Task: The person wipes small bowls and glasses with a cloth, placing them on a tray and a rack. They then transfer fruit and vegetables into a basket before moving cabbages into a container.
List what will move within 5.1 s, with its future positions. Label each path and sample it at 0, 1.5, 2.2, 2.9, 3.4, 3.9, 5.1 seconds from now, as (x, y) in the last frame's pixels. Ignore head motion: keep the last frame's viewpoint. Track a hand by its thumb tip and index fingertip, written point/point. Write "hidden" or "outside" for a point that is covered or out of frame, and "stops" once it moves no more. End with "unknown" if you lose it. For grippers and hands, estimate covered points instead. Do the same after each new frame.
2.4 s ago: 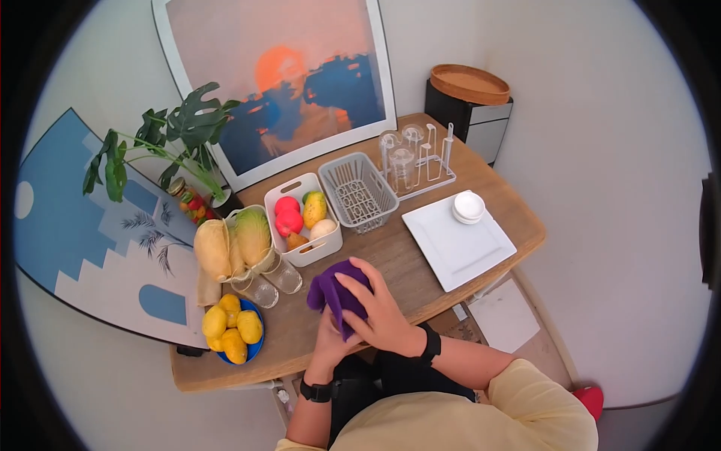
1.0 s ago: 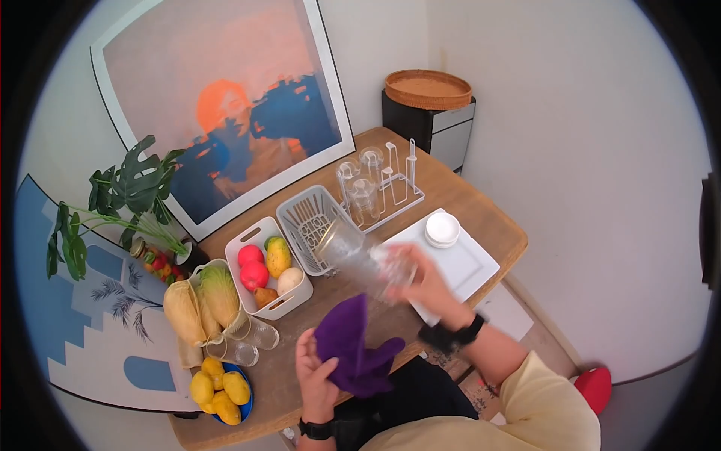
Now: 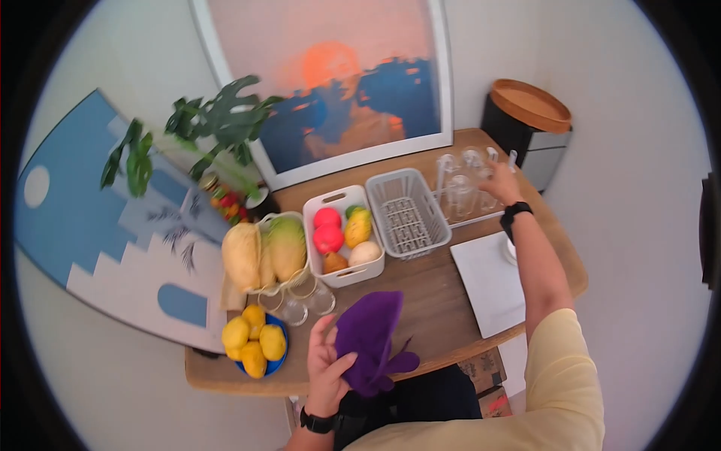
purple cloth: (372, 338) (385, 333) (430, 332) (366, 311) (410, 351) (450, 325) (410, 351)
clear drinking glass: (314, 294) (314, 294) (319, 295) (346, 326) (356, 341) (373, 345) (372, 364)
left hand: (359, 357)/(334, 315) (367, 324)/(341, 299) (326, 298)/(295, 268) (360, 340)/(349, 313) (325, 326)/(357, 324) (332, 347)/(344, 329) (410, 389)/(376, 349)
right hand: (481, 187)/(488, 166) (416, 321)/(408, 322) (433, 325)/(411, 307) (358, 331)/(351, 322) (377, 364)/(376, 339) (397, 355)/(397, 339) (416, 339)/(397, 345)

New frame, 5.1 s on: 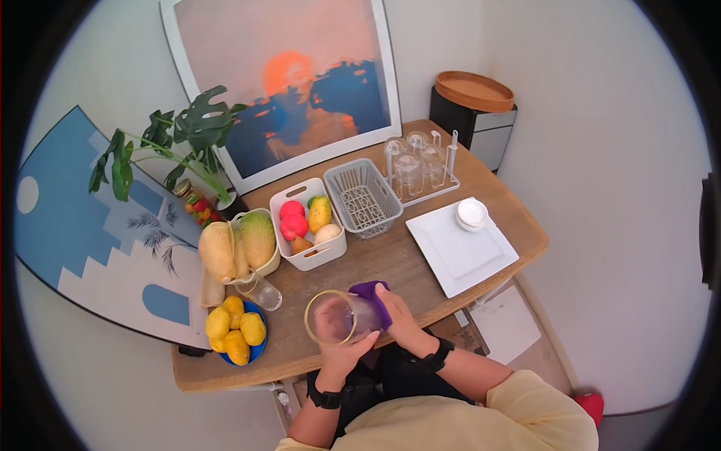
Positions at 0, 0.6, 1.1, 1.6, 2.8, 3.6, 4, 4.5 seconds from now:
purple cloth: (373, 301) (353, 283) (354, 281) (348, 279) (313, 294) (322, 301) (359, 283) (407, 275)
clear drinking glass: (340, 317) (330, 298) (440, 159) (439, 125) (433, 139) stops
left hand: (378, 334)/(341, 298) (323, 306)/(335, 288) (332, 282)/(321, 261) (332, 281)/(318, 260) (317, 301)/(292, 275) (310, 297)/(301, 279) (322, 276)/(312, 257) (264, 289)/(234, 287)
right hand: (376, 287)/(361, 298) (356, 308)/(362, 274) (452, 181)/(462, 152) (439, 121)/(438, 107) (334, 299)/(328, 299) (334, 307)/(335, 304) (365, 277)/(352, 260) (395, 278)/(391, 265)

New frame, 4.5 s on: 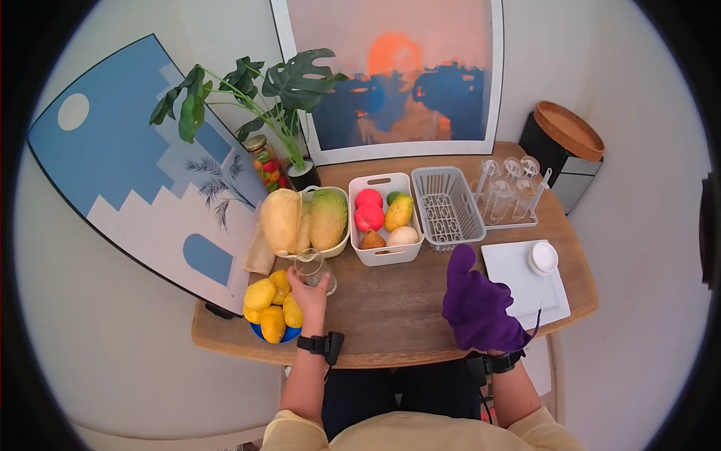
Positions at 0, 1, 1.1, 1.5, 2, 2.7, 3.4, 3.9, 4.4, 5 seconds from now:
purple cloth: (478, 307) (385, 302) (387, 299) (436, 315) (463, 331) (460, 341) (448, 347) (445, 297) (440, 306) (433, 318)
clear drinking glass: (315, 273) (364, 298) (370, 301) (397, 314) (421, 315) (423, 375) (425, 348) (426, 305) (554, 224) (544, 186)
left hand: (323, 275)/(291, 265) (381, 316)/(384, 302) (373, 307)/(377, 298) (373, 299)/(391, 299) (394, 312)/(396, 297) (425, 381)/(437, 345) (413, 373)/(422, 329) (420, 315)/(414, 294) (421, 303)/(413, 281) (419, 318)/(411, 290)
right hand: (465, 306)/(465, 292) (396, 321)/(397, 315) (395, 319)/(400, 315) (421, 336)/(422, 320) (441, 341)/(439, 314) (449, 341)/(449, 325) (420, 340)/(426, 318) (464, 333)/(481, 295) (561, 241)/(577, 218) (545, 184)/(554, 164)

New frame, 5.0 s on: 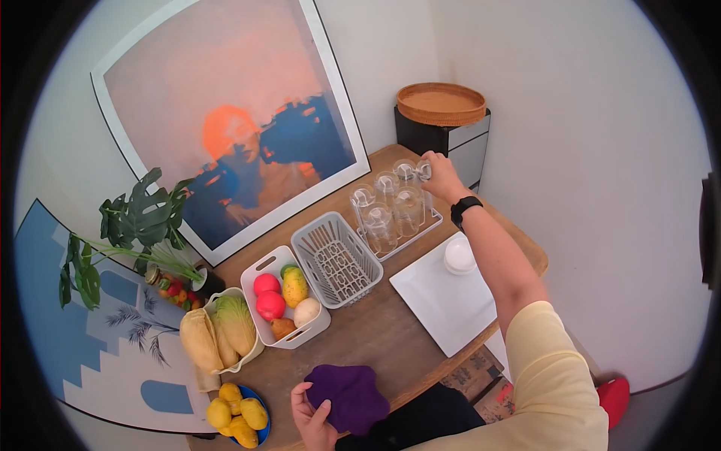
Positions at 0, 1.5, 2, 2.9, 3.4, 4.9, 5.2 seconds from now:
purple cloth: (346, 397) (309, 425) (316, 413) (339, 382) (332, 383) (340, 397) (368, 386)
clear drinking glass: (424, 187) (427, 203) stops
left hand: (332, 403)/(312, 382) (291, 435)/(262, 408) (303, 419)/(291, 403) (282, 404)/(275, 387) (262, 397)/(258, 385) (338, 400)/(336, 390) (376, 408)/(364, 385)
right hand: (424, 185)/(424, 158) (329, 400)/(316, 406) (316, 367)/(298, 362) (385, 320)/(374, 308) (389, 340)/(386, 329) (351, 423)/(348, 408) (372, 403)/(367, 377)

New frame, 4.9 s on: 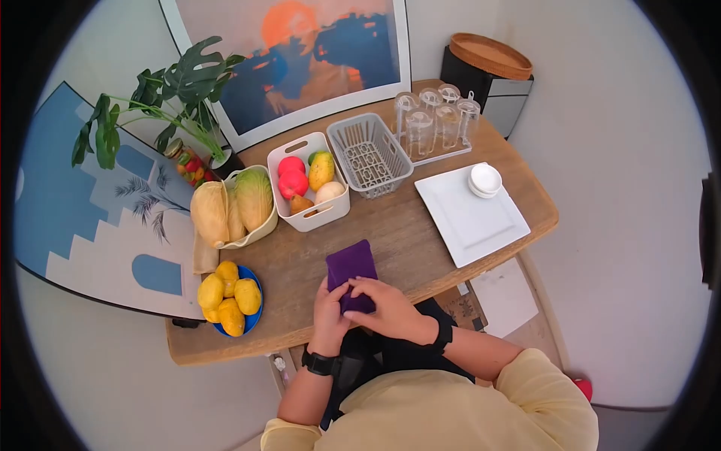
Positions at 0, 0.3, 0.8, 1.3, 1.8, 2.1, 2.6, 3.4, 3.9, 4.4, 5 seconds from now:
purple cloth: (353, 274) (390, 265) (461, 218) (468, 227) stops
white fruit basket: (308, 182) (308, 182) (308, 182) (308, 182) (311, 198) (316, 268) (346, 276) stops
round red fruit: (293, 184) (293, 184) (293, 184) (293, 184) (296, 205) (301, 260) (338, 260) (338, 260) (338, 263) (344, 266) (351, 265)
left hand: (347, 280)/(347, 270) (386, 293)/(379, 267) (310, 291)/(317, 283) (299, 230)/(308, 237) (313, 238)/(318, 231) (287, 316)/(297, 302) (292, 294)/(303, 289) (288, 276)/(297, 280) (287, 276)/(293, 273) (308, 266)/(330, 250) (324, 260)/(336, 249)
right hand: (358, 304)/(360, 284) (385, 284)/(386, 254) (466, 229)/(466, 206) (468, 229)/(481, 204) (494, 241)/(496, 230) (434, 239)/(431, 219) (404, 261)/(400, 238) (378, 256)/(385, 221) (341, 279)/(335, 251) (337, 284)/(345, 233) (348, 265)/(349, 237)

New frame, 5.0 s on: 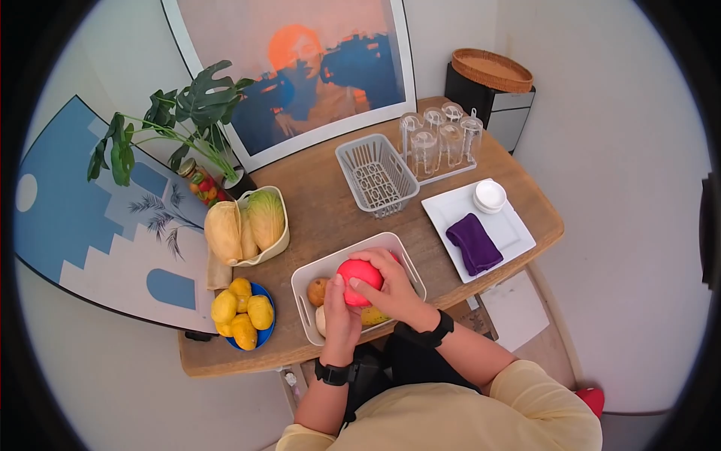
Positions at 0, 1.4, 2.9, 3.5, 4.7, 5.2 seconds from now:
round red fruit: (359, 282) (362, 287) (349, 285) (379, 191) (372, 212) (377, 212)
gray slotted basket: (376, 175) (376, 175) (376, 175) (376, 175) (344, 208) (343, 214)
left hand: (334, 277)/(345, 268) (335, 281)/(352, 266) (343, 286)/(336, 271) (335, 307)/(328, 299) (334, 308)/(330, 303) (362, 330)/(345, 308)
right hand: (356, 283)/(357, 256) (356, 292)/(357, 261) (368, 278)/(369, 249) (376, 193)/(382, 174) (388, 232)/(381, 231) (394, 224)/(378, 221)

